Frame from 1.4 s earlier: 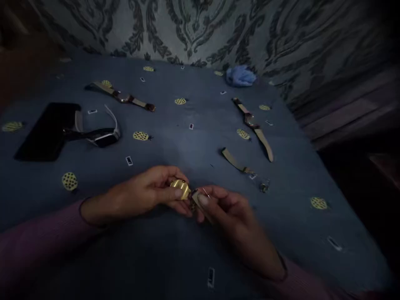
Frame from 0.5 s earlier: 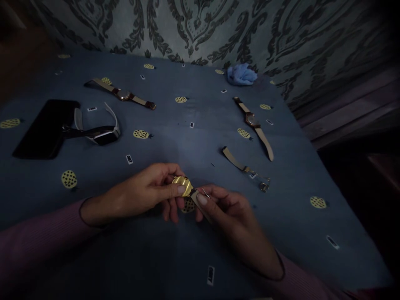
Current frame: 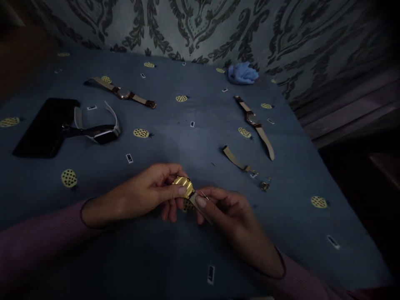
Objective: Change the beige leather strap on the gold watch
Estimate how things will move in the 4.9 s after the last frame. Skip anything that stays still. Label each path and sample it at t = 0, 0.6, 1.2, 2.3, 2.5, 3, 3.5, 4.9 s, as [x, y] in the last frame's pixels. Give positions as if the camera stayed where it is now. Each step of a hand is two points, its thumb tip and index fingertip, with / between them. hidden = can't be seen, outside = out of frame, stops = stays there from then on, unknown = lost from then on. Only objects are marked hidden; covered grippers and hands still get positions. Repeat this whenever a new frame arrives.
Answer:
gold watch case: [183, 187] [185, 187] [187, 182] [187, 179] stops
beige leather strap piece: [196, 201] [196, 202] [197, 200] [201, 221] [198, 220] [193, 215] stops
thin metal pin tool: [205, 196] [207, 198] [207, 194] [203, 194] [202, 193] [197, 193] stops
left hand: [191, 188]/[190, 192] [194, 187]/[191, 193] [194, 178]/[195, 178] [196, 191]/[201, 172] [193, 189]/[199, 172] [190, 190]/[197, 170] stops
right hand: [194, 197]/[186, 208] [193, 198]/[189, 213] [194, 191]/[193, 211] [194, 192]/[200, 198] [195, 191]/[198, 196] [198, 192]/[200, 205] [201, 190]/[196, 200] [199, 189]/[197, 203]

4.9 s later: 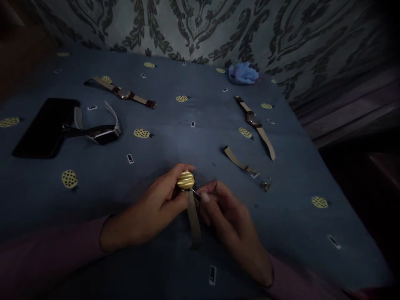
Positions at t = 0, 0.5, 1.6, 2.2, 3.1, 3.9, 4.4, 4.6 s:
beige leather strap piece: [194, 217] [193, 216] [192, 214] [192, 213] [192, 213] [193, 209] [191, 199] [193, 202]
left hand: [190, 192]/[199, 173] [190, 191]/[198, 172] [189, 192]/[196, 172] [187, 191]/[196, 173] [189, 193]/[198, 175] [187, 188]/[197, 182] [189, 183]/[194, 187] [195, 190]/[193, 188]
right hand: [200, 189]/[199, 203] [201, 189]/[199, 203] [197, 193]/[197, 204] stops

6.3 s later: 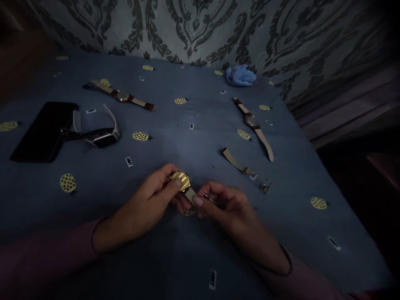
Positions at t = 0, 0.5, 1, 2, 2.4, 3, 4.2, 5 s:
left hand: [189, 177]/[190, 186] [186, 175]/[188, 184] [187, 175]/[188, 184] [188, 175]/[187, 185] [186, 176]/[188, 186] [187, 176]/[189, 186] [193, 201]/[195, 180] [191, 190]/[198, 192]

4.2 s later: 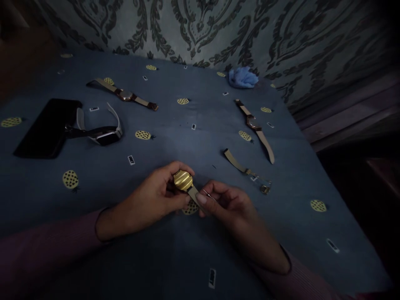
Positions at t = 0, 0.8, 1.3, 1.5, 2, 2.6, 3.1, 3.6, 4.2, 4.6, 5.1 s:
gold watch case: [183, 180] [186, 186] [187, 188] [187, 189] [187, 189] [186, 187] [185, 189] [184, 191] [182, 194] [182, 195] [182, 198]
beige leather strap piece: [194, 195] [198, 201] [198, 203] [198, 205] [197, 204] [197, 202] [196, 202] [196, 204] [196, 209] stops
left hand: [194, 200]/[197, 180] [193, 190]/[200, 192] [196, 193]/[200, 200] [196, 194]/[201, 204] [197, 194]/[200, 206] [196, 189]/[197, 200] [192, 195]/[203, 196] [186, 203]/[197, 199] [186, 209]/[192, 202] [190, 208]/[192, 204] [191, 210]/[191, 205]
right hand: [194, 193]/[202, 207] [193, 193]/[195, 205] [194, 195]/[197, 207] [193, 198]/[200, 210] [192, 199]/[199, 208] [192, 197]/[197, 208] [191, 199]/[198, 204] stops

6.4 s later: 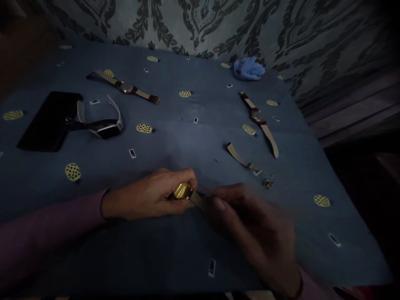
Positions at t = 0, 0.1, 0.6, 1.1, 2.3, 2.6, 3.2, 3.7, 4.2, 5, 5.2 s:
thin metal pin tool: [206, 197] [196, 199] [195, 205] [192, 203] [193, 200] [194, 201] [208, 196] stops
right hand: [212, 198]/[208, 203] [201, 204]/[198, 205] [200, 209]/[194, 216] [199, 208]/[195, 217] [197, 204]/[198, 210] [198, 202]/[201, 209] [196, 200]/[195, 194] [199, 195]/[203, 214] [201, 195]/[207, 217] [198, 198]/[205, 220] [198, 197]/[205, 220]

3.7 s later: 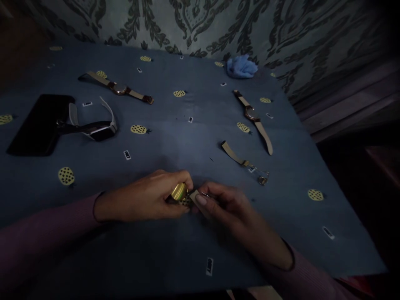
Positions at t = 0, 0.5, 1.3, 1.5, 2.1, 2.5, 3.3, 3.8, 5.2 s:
gold watch case: [179, 192] [181, 189] [181, 190] [181, 189] [181, 189] [181, 189] [181, 188] [178, 184] [177, 181]
beige leather strap piece: [196, 198] [197, 198] [195, 200] [194, 200] [194, 200] [194, 200] [192, 201] [191, 202] [196, 208]
thin metal pin tool: [204, 195] [206, 195] [204, 195] [204, 196] [203, 196] [203, 196] [204, 198] [203, 199] [196, 185]
left hand: [186, 207]/[189, 202] [185, 202]/[193, 195] [182, 203]/[191, 198] [183, 203]/[192, 197] [182, 203]/[191, 197] [183, 203]/[191, 197] [187, 198]/[194, 191] [189, 196]/[194, 173] [185, 192]/[188, 173]
right hand: [194, 194]/[199, 213] [196, 194]/[203, 216] [194, 197]/[201, 219] [193, 196]/[201, 219] [192, 197]/[200, 219] [192, 197]/[200, 219] [189, 197]/[197, 219] [186, 195]/[193, 220] [199, 187]/[195, 197]

